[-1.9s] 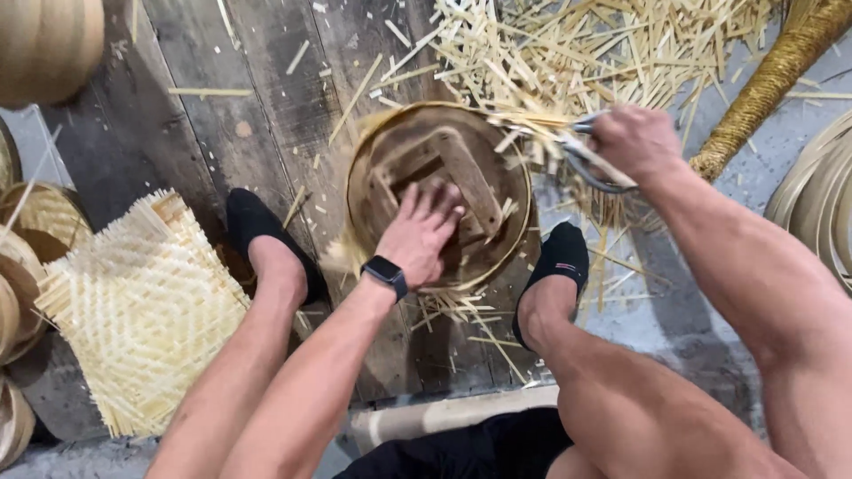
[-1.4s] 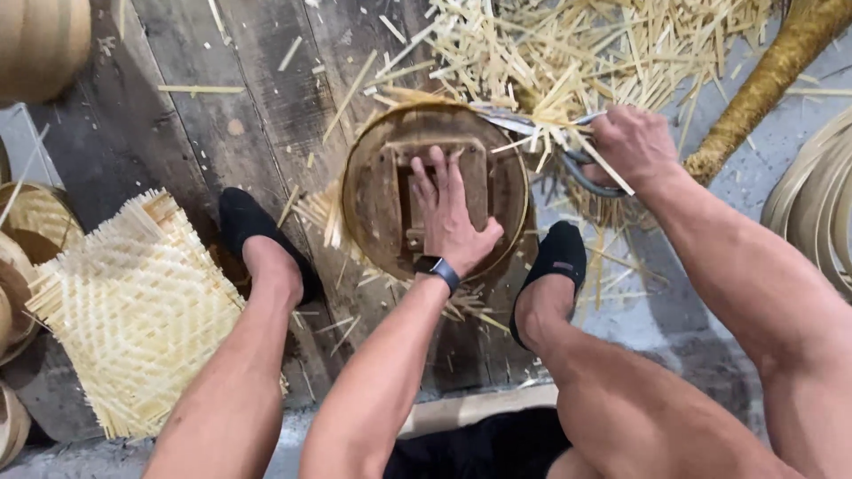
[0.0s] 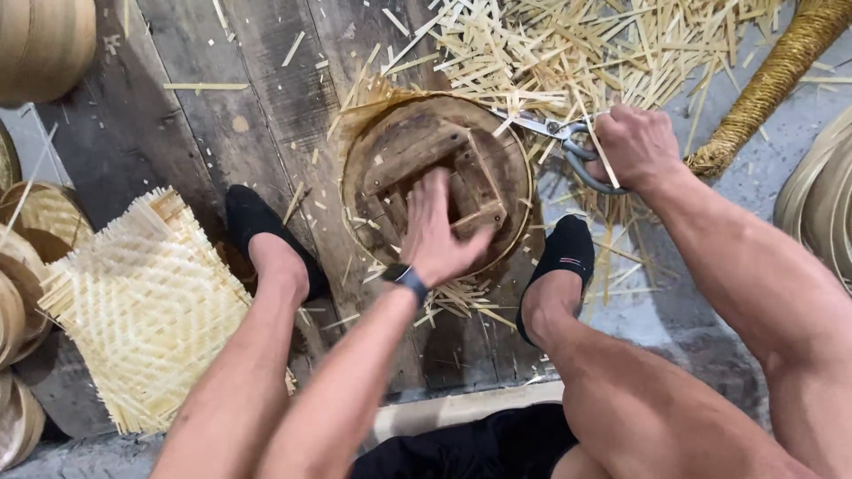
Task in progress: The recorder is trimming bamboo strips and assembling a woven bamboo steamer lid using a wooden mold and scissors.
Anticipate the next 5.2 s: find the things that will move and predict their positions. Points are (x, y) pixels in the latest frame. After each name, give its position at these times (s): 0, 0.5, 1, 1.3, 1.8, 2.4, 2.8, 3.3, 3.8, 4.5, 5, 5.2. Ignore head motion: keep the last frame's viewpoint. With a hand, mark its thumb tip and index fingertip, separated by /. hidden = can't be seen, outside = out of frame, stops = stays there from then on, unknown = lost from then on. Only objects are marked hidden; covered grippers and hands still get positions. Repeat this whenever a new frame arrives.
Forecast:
metal scissors with grey handles: (562, 134) (559, 129) (563, 129) (544, 128) (557, 132) (559, 137) (567, 136) (571, 131) (581, 104) (651, 122) stops
round wooden mold: (437, 186) (433, 186) (442, 187) (443, 191) (447, 195) (445, 196) (445, 192) (446, 191) (457, 201) stops
round woven bamboo lid: (437, 186) (433, 186) (442, 187) (443, 191) (446, 195) (444, 195) (444, 192) (445, 191) (449, 194) (453, 189) (447, 189) (453, 194)
left hand: (487, 228)/(436, 166) (494, 227)/(457, 170) (482, 254)/(471, 186) (474, 264)/(474, 201) (444, 271)/(475, 217) (456, 257)/(454, 199) (488, 231)/(462, 167) (472, 249)/(478, 179) (479, 258)/(484, 190) (537, 139)/(514, 126) (530, 140)/(510, 124) (448, 85)/(421, 111)
right hand: (588, 155)/(606, 134) (586, 143)/(607, 126) (583, 140)/(616, 132) (565, 122)/(582, 119) (588, 137)/(609, 134) (591, 164)/(610, 134) (576, 155)/(605, 132) (580, 151)/(614, 132) (600, 129)/(617, 124) (534, 190)/(539, 190) (531, 190)/(540, 188) (523, 171)/(542, 152)

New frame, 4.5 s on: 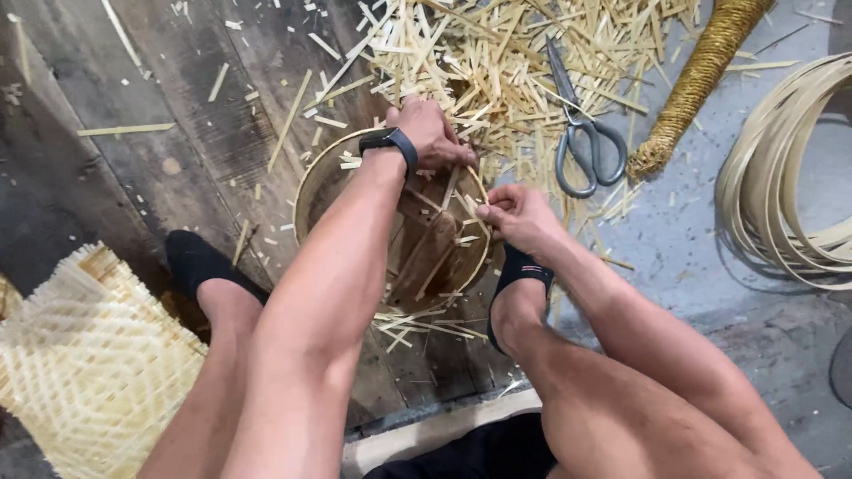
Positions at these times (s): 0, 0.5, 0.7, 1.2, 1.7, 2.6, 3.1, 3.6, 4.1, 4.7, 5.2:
round wooden mold: (415, 233) (415, 233) (415, 233) (415, 233) (415, 233) (394, 186) (404, 204) (450, 203) (476, 221) hidden hidden
round woven bamboo lid: (394, 221) (387, 222) (394, 228) (382, 237) (399, 234) (396, 180) (404, 198) (421, 191) (224, 187) (370, 211) (359, 178)
left hand: (473, 159)/(450, 146) (466, 160)/(444, 146) (376, 113)/(352, 141) (319, 168)/(311, 164) (316, 229)/(312, 237) (398, 270)/(399, 274) (327, 235)/(324, 246) (402, 272)/(344, 205) (34, 228)/(115, 230) (237, 183)/(254, 181) (461, 269)/(450, 210)
right hand: (478, 208)/(484, 206) (476, 208)/(485, 204) (463, 193)/(479, 172) (492, 205)/(495, 208) (488, 247)/(491, 242) (492, 205)/(503, 201) (460, 197)/(456, 185) (447, 168)/(407, 171) (499, 188)/(455, 185) (489, 220)/(509, 224) (631, 143)/(598, 126)

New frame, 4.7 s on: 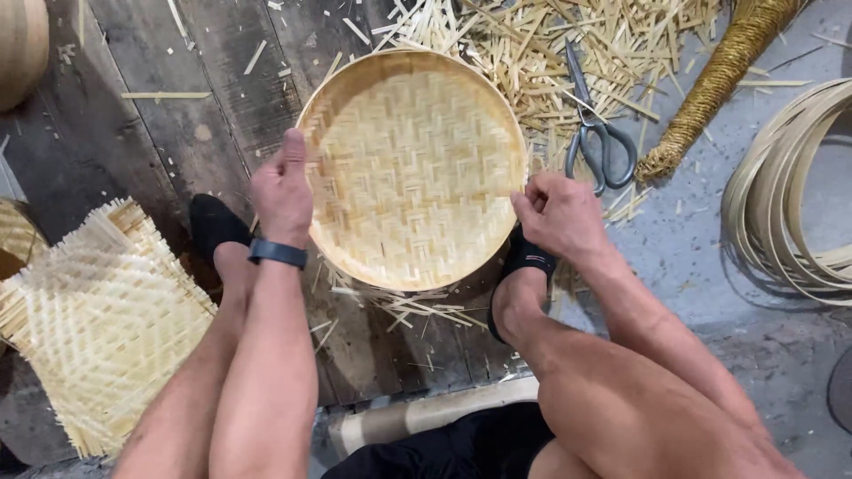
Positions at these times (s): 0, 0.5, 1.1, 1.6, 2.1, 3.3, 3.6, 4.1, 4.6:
round woven bamboo lid: (410, 170) (403, 141) outside (154, 40) stops
square woven bamboo mat: (101, 326) (101, 326) (101, 326) (101, 326) (113, 320) (417, 159) (397, 156) (388, 154) (398, 152)
left hand: (293, 135)/(303, 141) (482, 243)/(479, 186) (262, 100)/(269, 83) (209, 135)/(126, 101) (199, 294)/(177, 305) (349, 205)/(337, 201) (334, 201)/(320, 202) (325, 206)/(319, 206) (320, 195)/(304, 192)
right hand: (513, 198)/(532, 204) (655, 122)/(626, 106) (529, 227)/(530, 221) (523, 233)/(524, 227) (511, 222)/(520, 219) (512, 171)/(543, 134) (425, 222)/(412, 173) (420, 228)/(408, 177) (728, 127)/(796, 98)

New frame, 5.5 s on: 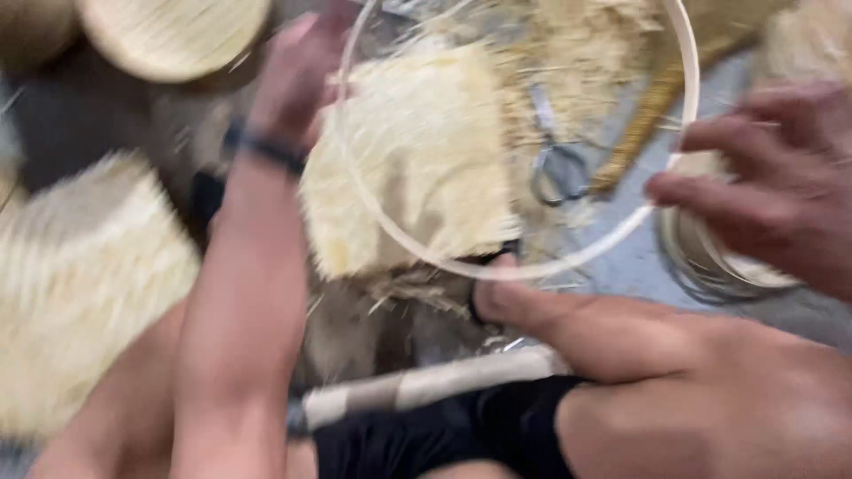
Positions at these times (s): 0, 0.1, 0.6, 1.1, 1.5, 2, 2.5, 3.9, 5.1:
square woven bamboo mat: (410, 160) (410, 160) (410, 160) (410, 160) (410, 160) (410, 160) (410, 160) (393, 153) (395, 171)
thin bamboo hoop: (516, 106) (491, 104) (390, 147) (401, 165) (404, 169) (403, 170) (404, 171) (405, 174) (393, 176)
left hand: (334, 13)/(351, 34) (328, 20)/(373, 38) (246, 138)/(253, 114) (315, 182)/(306, 162) (322, 193)/(320, 179) (324, 186)/(318, 176) (321, 189)/(318, 180) (365, 76)/(363, 106) (291, 164)/(321, 166)
right hand: (704, 208)/(660, 185) (693, 145)/(653, 129) (499, 116)/(505, 79) (482, 138)/(481, 114) (478, 139)/(482, 130) (482, 141)/(487, 134) (480, 142)/(485, 138) (433, 81)/(435, 101) (474, 157)/(480, 158)

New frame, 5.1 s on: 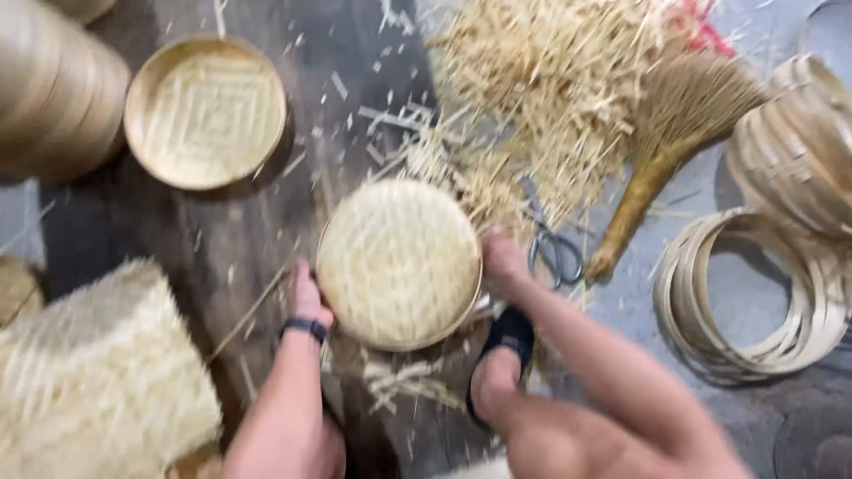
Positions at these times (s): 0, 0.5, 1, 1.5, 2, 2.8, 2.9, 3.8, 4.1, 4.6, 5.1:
metal scissors with grey handles: (547, 237) (547, 237) (547, 237) (547, 237) (520, 230) (489, 251) (481, 248) (477, 232) (493, 235) (474, 245) (479, 236)
square woven bamboo mat: (398, 263) (389, 194) (403, 264) (393, 265) (385, 265) (393, 258) (391, 263) (398, 265) (389, 273) stops
thin bamboo hoop: (398, 266) (388, 202) (400, 264) (391, 265) (384, 265) (393, 256) (391, 261) (397, 262) (389, 270) stops
left hand: (301, 257)/(330, 257) (253, 204)/(281, 198) (331, 227)/(319, 226) (381, 255)/(342, 229) (402, 237)/(354, 210) (435, 277)/(419, 220) (435, 280)/(419, 222) (428, 305)/(439, 245) (450, 261)/(392, 245) (444, 276)/(399, 245) (446, 278)/(397, 247)
right hand: (475, 248)/(482, 248) (548, 155)/(495, 158) (473, 238)/(484, 238) (438, 239)/(464, 241) (508, 266)/(532, 251) (495, 270)/(511, 249) (487, 264)/(504, 244) (481, 241)/(499, 229) (500, 247)/(520, 236) (494, 251)/(501, 245) (485, 248)/(504, 251)

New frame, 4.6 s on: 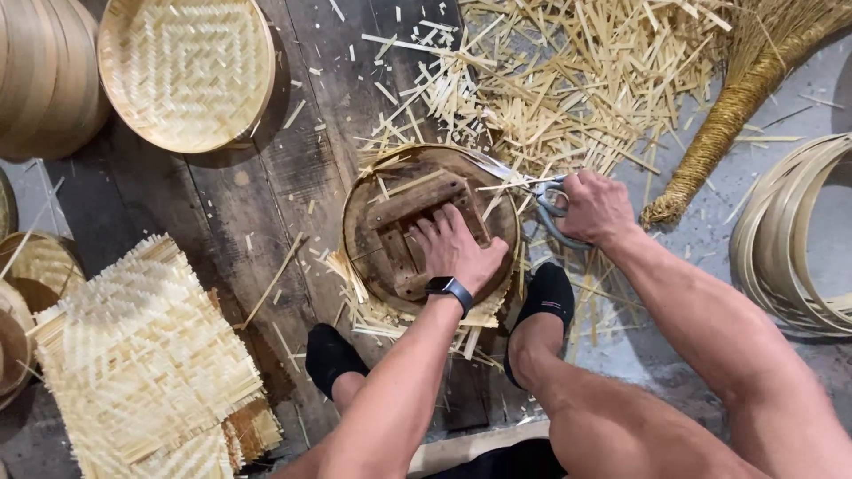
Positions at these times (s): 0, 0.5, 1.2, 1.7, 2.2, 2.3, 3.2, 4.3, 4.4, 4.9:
metal scissors with grey handles: (537, 192) (545, 181) (534, 170) (513, 165) (509, 165) (513, 164) (501, 157) (534, 169) stops
left hand: (498, 242)/(443, 203) (499, 244)/(442, 205) (489, 277)/(464, 216) (470, 298)/(463, 230) (499, 217)/(415, 195) (486, 223)/(413, 194) (478, 271)/(451, 200) (481, 262)/(433, 209) (479, 268)/(442, 209) (465, 289)/(455, 218)
right hand: (562, 200)/(572, 191) (551, 197)/(575, 197) (538, 196)/(567, 158) (553, 173)/(556, 150) (520, 186)/(545, 152) (534, 186)/(546, 162) (522, 176)/(544, 148) (546, 180)/(570, 173) (558, 180)/(579, 166) (547, 181)/(577, 167)

